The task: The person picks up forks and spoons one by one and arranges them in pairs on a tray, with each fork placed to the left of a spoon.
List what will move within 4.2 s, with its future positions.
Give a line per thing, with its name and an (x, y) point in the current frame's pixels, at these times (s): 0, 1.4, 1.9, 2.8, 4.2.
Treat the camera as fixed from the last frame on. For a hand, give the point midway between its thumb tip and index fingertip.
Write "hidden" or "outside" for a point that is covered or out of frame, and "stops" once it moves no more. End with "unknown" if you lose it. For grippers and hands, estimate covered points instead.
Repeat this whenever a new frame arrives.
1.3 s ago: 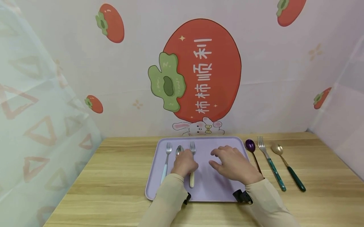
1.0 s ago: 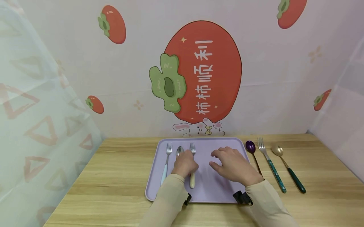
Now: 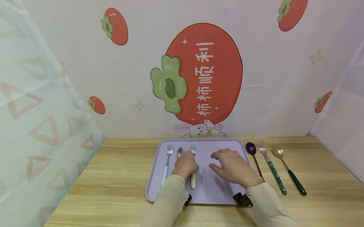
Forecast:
left hand: (192, 163) (182, 158) (169, 157) (151, 157) (147, 162)

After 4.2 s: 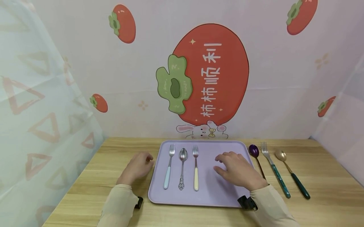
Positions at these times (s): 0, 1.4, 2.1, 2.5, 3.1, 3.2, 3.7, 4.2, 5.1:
right hand: (214, 166) (220, 160) (239, 155) (252, 154) (258, 159) (259, 162) (260, 167) (260, 166) (262, 163)

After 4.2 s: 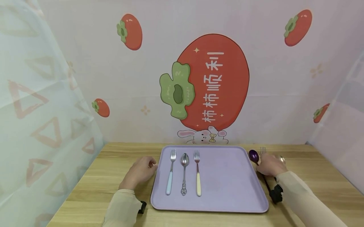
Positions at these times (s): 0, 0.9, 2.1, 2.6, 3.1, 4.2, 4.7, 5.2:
long purple spoon: (263, 175) (266, 171) (252, 167) (241, 165) (229, 165) (214, 170) stops
right hand: (261, 170) (263, 166) (250, 161) (238, 159) (225, 160) (211, 164) stops

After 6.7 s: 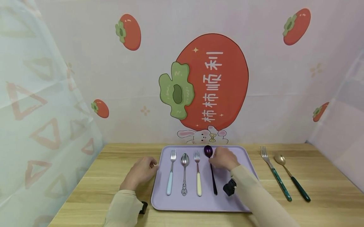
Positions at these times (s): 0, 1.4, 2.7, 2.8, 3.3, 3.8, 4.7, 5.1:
right hand: (211, 164) (224, 165) (253, 165) (255, 165) (266, 165) (272, 167) (273, 170) (273, 170)

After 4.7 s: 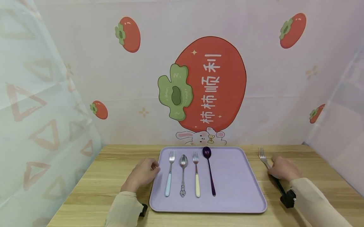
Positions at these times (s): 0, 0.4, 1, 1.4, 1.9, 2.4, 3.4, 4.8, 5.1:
teal-handled fork: (274, 175) (274, 175) (276, 172) (274, 168) (265, 164) (255, 164) (235, 168) (223, 172) (224, 172)
right hand: (271, 171) (271, 171) (274, 169) (271, 165) (263, 163) (254, 163) (232, 165) (221, 168) (221, 168)

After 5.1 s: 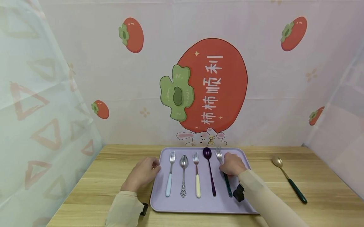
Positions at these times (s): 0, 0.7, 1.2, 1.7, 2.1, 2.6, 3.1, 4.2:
right hand: (222, 169) (223, 168) (223, 169) (224, 169) (224, 165) (226, 162) (236, 161) (251, 161)

